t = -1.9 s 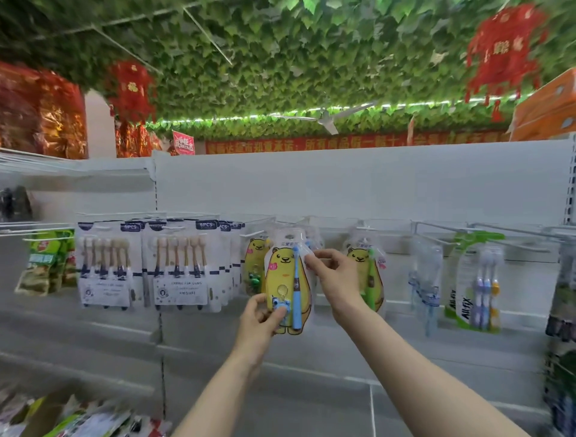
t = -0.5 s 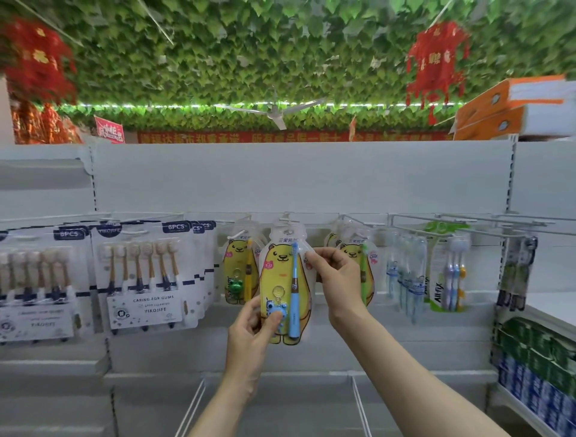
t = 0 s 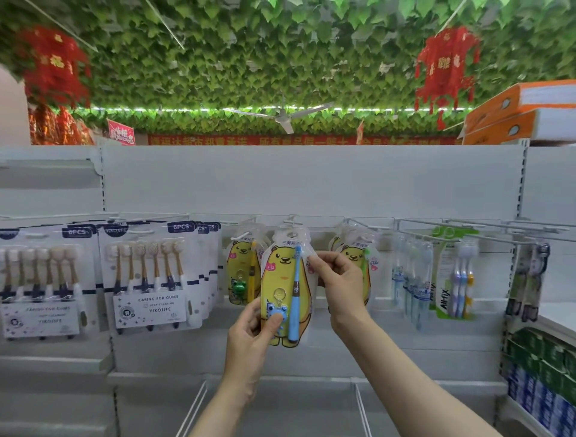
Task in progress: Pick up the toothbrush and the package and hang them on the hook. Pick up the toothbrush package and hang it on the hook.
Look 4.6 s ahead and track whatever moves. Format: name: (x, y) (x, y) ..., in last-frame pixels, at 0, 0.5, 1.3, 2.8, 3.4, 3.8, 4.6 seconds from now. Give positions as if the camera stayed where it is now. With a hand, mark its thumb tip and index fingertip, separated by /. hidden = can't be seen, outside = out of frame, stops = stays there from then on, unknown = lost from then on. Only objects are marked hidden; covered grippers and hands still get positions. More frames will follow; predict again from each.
blue child's toothbrush in bear package: (287, 287) (287, 282) (290, 271) hidden hidden hidden hidden
left hand: (284, 318)/(277, 298) (284, 310)/(275, 293) (289, 294)/(279, 285) outside outside outside outside
right hand: (311, 257)/(311, 257) (308, 255)/(309, 255) (309, 248)/(309, 250) outside outside outside outside

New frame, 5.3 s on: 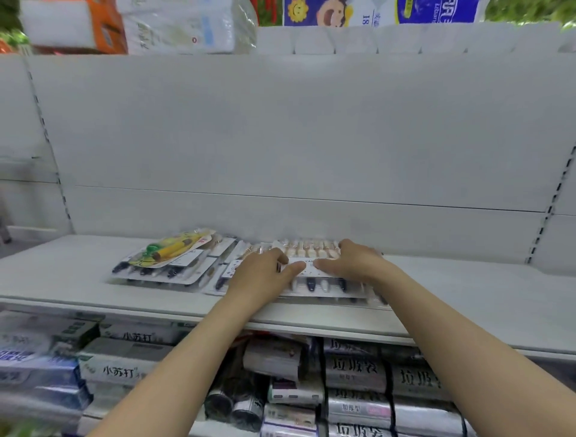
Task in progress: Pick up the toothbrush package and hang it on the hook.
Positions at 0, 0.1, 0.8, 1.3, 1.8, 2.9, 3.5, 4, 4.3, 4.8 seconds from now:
yellow child's toothbrush in bear package: (173, 248) (173, 248) (173, 248) (181, 239) (139, 226) outside outside outside outside outside
white six-pack of toothbrushes: (311, 265) (311, 265) (310, 195) (270, 188) (248, 168) outside outside outside outside outside
left hand: (302, 261)/(286, 264) (301, 262)/(286, 264) (245, 229)/(218, 211) (194, 244)/(161, 238) (137, 228)/(123, 227) outside outside outside outside outside
right hand: (315, 259)/(341, 247) (313, 260)/(345, 248) (326, 211)/(335, 207) (287, 207)/(295, 203) (278, 187)/(290, 179) outside outside outside outside outside

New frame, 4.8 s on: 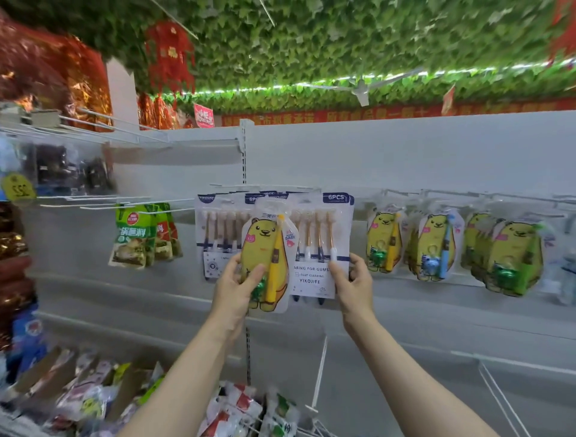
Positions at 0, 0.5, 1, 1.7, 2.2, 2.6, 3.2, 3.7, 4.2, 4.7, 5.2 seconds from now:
yellow child's toothbrush in bear package: (268, 257) (264, 248) (283, 264) (401, 270) (416, 253) (409, 248) (408, 246) (412, 242) (407, 249) (399, 245) (396, 240)
left hand: (265, 266)/(260, 254) (263, 257)/(259, 246) (281, 273)/(275, 261) (391, 282)/(385, 271) (404, 269)/(399, 267) (398, 263)/(395, 260) (396, 263)/(393, 259) (400, 258)/(396, 255) (398, 266)/(393, 261) (391, 262)/(389, 260) (386, 254)/(384, 253)
right hand: (332, 263)/(339, 255) (326, 256)/(333, 251) (336, 253)/(342, 252) (422, 236)/(418, 243) (434, 223)/(432, 228) (424, 220)/(423, 224) (419, 220)/(418, 224) (424, 214)/(422, 217) (419, 223)/(418, 228) (411, 220)/(409, 225) (406, 217)/(407, 220)

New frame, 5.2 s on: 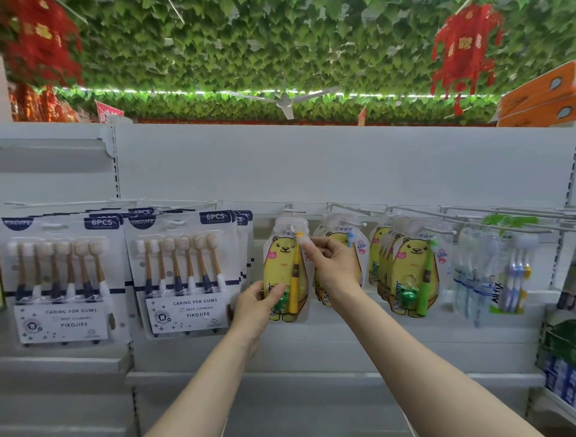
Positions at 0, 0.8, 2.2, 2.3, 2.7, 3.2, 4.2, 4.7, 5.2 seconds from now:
left hand: (284, 283)/(284, 282) (283, 294)/(280, 293) outside outside outside outside outside outside outside
right hand: (302, 237)/(306, 241) (304, 237)/(308, 241) outside outside outside outside outside outside outside

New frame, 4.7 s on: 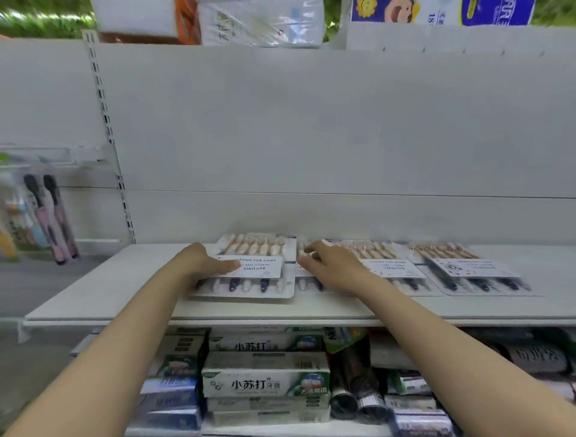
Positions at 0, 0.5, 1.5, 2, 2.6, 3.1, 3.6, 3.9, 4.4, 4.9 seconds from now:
white six-pack of toothbrushes: (250, 265) (166, 267) (82, 301) outside hidden hidden outside outside outside outside
white six-pack of toothbrushes: (324, 268) (271, 273) (246, 282) (201, 259) outside outside outside outside outside outside
left hand: (238, 262)/(207, 262) (155, 261)/(139, 266) (41, 353)/(13, 338) outside unknown
right hand: (299, 256)/(306, 249) (258, 272)/(266, 252) (232, 305)/(285, 283) (177, 314)/(208, 300) outside outside outside outside outside outside

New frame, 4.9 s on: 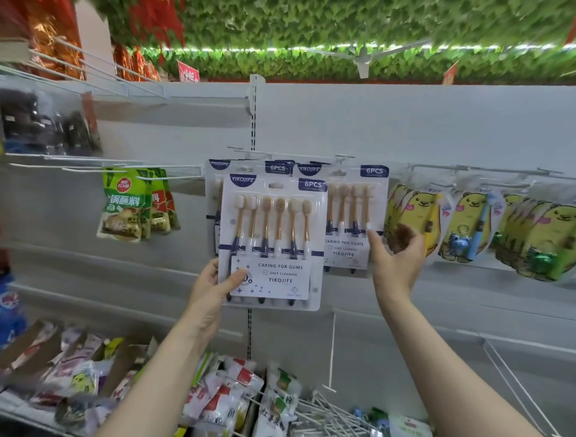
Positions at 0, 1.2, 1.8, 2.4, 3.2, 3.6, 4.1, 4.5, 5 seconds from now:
white six-pack of toothbrushes: (273, 241) (241, 217) (243, 212) (243, 209) (247, 208) (247, 208) hidden hidden hidden
left hand: (248, 274)/(240, 259) (220, 243)/(217, 233) (224, 240)/(222, 231) (225, 234)/(222, 226) (233, 224)/(215, 203) (504, 329)/(474, 270) outside outside outside
right hand: (368, 229)/(394, 223) (266, 188)/(281, 184) (261, 185)/(286, 180) (263, 186)/(287, 185) (286, 207)/(315, 192) outside unknown

